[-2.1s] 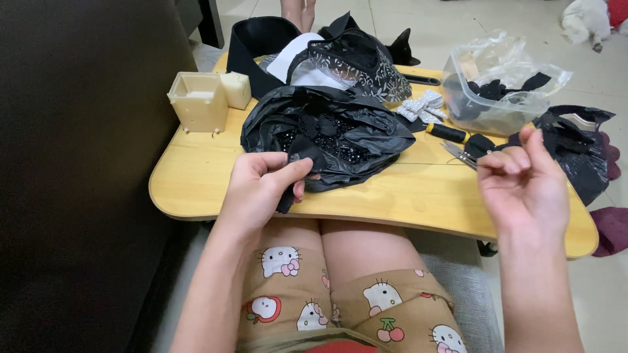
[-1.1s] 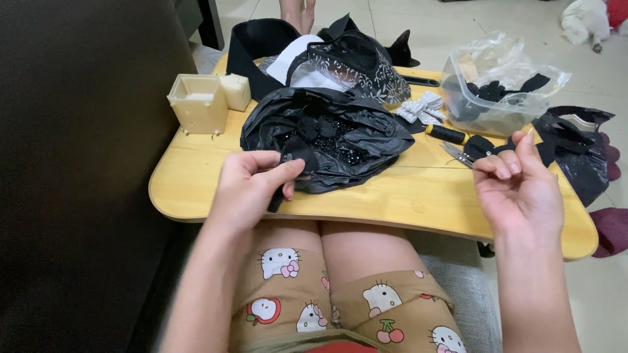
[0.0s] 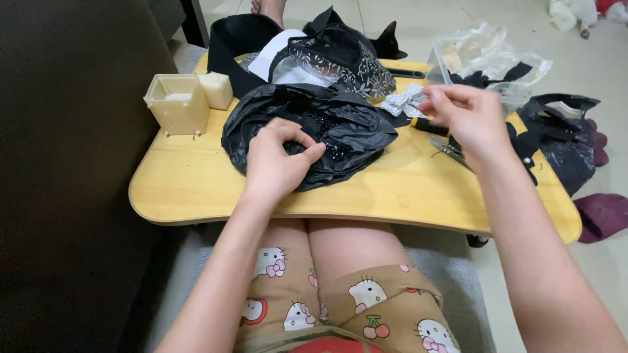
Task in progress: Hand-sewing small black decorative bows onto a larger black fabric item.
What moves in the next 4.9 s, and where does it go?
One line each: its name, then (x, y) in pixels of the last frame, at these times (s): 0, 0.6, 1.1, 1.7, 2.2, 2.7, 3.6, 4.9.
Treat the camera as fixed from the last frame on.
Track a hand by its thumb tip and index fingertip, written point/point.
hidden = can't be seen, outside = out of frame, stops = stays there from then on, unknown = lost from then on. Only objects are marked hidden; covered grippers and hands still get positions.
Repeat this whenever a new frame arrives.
black fabric bow: (295, 155) (296, 157) (296, 179) (296, 179) (294, 182) (298, 181) (292, 180) (292, 180)
metal thread snips: (449, 151) (467, 135) (337, 149) (316, 149) (377, 134) (439, 141) (425, 139) hidden
sewing needle with black thread: (424, 91) hidden hidden hidden hidden hidden (259, 90) (364, 145)
left hand: (319, 150)/(313, 149) (311, 138)/(307, 141) (306, 134)/(306, 139) (304, 133)/(306, 138) (302, 139)/(302, 144) (311, 137)/(307, 136) (257, 96)/(276, 97) (351, 166)/(363, 151)
right hand: (433, 88)/(428, 86) (482, 146)/(480, 144) (339, 145)/(346, 168) (324, 149)/(341, 170) (383, 122)/(387, 149) (459, 126)/(463, 123) (450, 107)/(449, 125) (370, 154)/(366, 138)

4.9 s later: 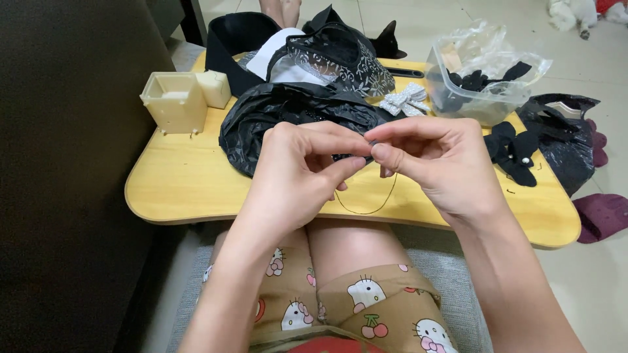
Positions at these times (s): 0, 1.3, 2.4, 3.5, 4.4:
sewing needle with black thread: (371, 146) (377, 149) (402, 135) (391, 138) (415, 161)
left hand: (357, 167)/(369, 152) (353, 150)/(330, 159) (376, 139)/(379, 125) (384, 166)/(384, 166) (409, 183)/(414, 154)
right hand: (376, 155)/(372, 139) (394, 150)/(396, 145) (412, 136)/(410, 142) (406, 139)/(404, 137) (431, 124)/(419, 133)

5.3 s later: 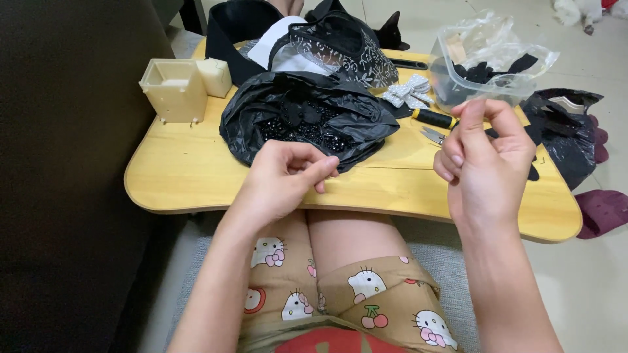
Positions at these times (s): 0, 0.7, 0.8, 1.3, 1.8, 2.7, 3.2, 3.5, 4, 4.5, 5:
sewing needle with black thread: (392, 145) (344, 127) (344, 127) (347, 128) (350, 125) (355, 114) (383, 121) (383, 122) (377, 124) (385, 121) (383, 121)
left hand: (331, 163)/(334, 176) (344, 122)/(346, 132) (340, 125)/(347, 131) (338, 125)/(344, 134) (338, 124)/(342, 130) (326, 119)/(329, 126) (284, 107)/(293, 116) (281, 108)/(289, 118) (288, 109)/(296, 117) stops
right hand: (477, 101)/(464, 115) (338, 137)/(350, 122) (341, 134)/(348, 128) (355, 132)/(350, 136) (364, 129)/(358, 130) (384, 116)/(386, 114) (395, 118)/(382, 125) (393, 121)/(382, 126) (384, 122)/(372, 127) (394, 120)/(383, 124) (393, 120)/(380, 125)

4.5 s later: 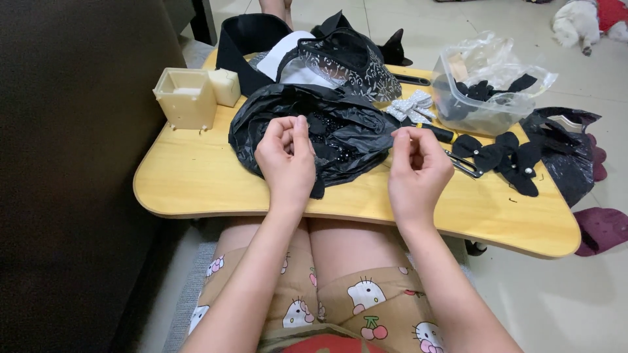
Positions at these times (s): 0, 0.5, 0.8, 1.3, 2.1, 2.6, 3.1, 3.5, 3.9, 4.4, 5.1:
left hand: (299, 119)/(307, 128) (299, 119)/(307, 127) (299, 118)/(307, 127) (297, 119)/(306, 127) (298, 119)/(306, 128) (300, 120)/(306, 128) (298, 121)/(306, 128) (297, 120)/(306, 127) (299, 120)/(306, 127) (299, 120)/(306, 127) (284, 120)/(291, 126)
right hand: (402, 133)/(391, 136) (401, 133)/(389, 137) (410, 135)/(397, 135) (402, 133)/(391, 136) (410, 136)/(398, 138) (407, 136)/(397, 138) (404, 136)/(392, 138) (390, 135)/(378, 139) (399, 139)/(387, 142) (394, 139)/(382, 143) (391, 140)/(387, 141)

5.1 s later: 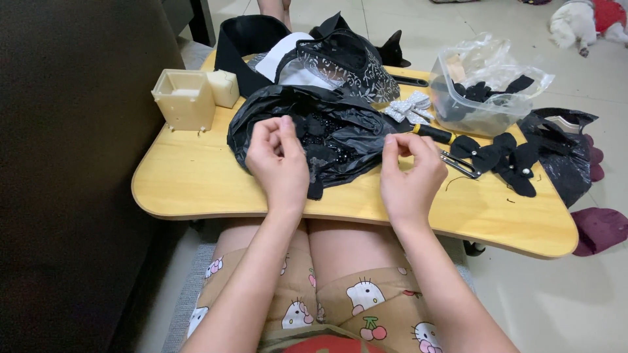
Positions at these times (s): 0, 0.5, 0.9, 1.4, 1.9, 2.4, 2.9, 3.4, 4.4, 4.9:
right hand: (389, 140)/(386, 142) (388, 141)/(383, 142) (388, 144)/(382, 144) (386, 145)/(380, 146) (385, 145)/(379, 144) (385, 148)/(379, 149) (385, 149)/(379, 149) (389, 148)/(382, 147) (399, 144)/(389, 146) (402, 144)/(395, 145)

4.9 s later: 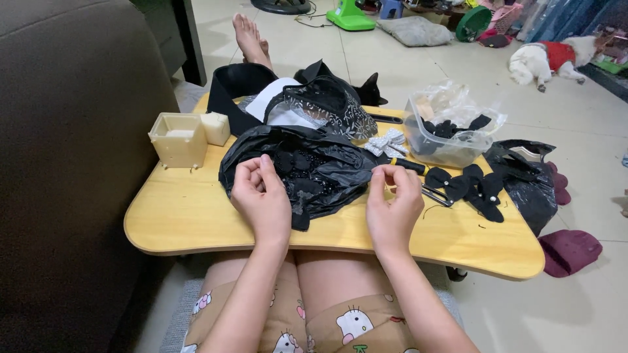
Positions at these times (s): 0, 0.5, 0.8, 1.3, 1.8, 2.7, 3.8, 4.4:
sewing needle with black thread: (375, 169) (397, 169) (320, 170) (333, 175) (333, 176) (336, 178) (342, 170) (360, 168)
left hand: (262, 158)/(268, 164) (255, 159)/(261, 164) (320, 168)/(321, 174) (333, 178)/(328, 182) (330, 173)/(326, 182) (333, 177)/(327, 183) (324, 169)/(319, 180) (277, 156)/(282, 169)
right hand: (380, 172)/(373, 173) (402, 173)/(399, 170) (374, 168)/(415, 140) (331, 189)/(324, 162) (336, 183)/(330, 180) (340, 183)/(335, 180) (352, 173)/(347, 173) (364, 170)/(359, 170)

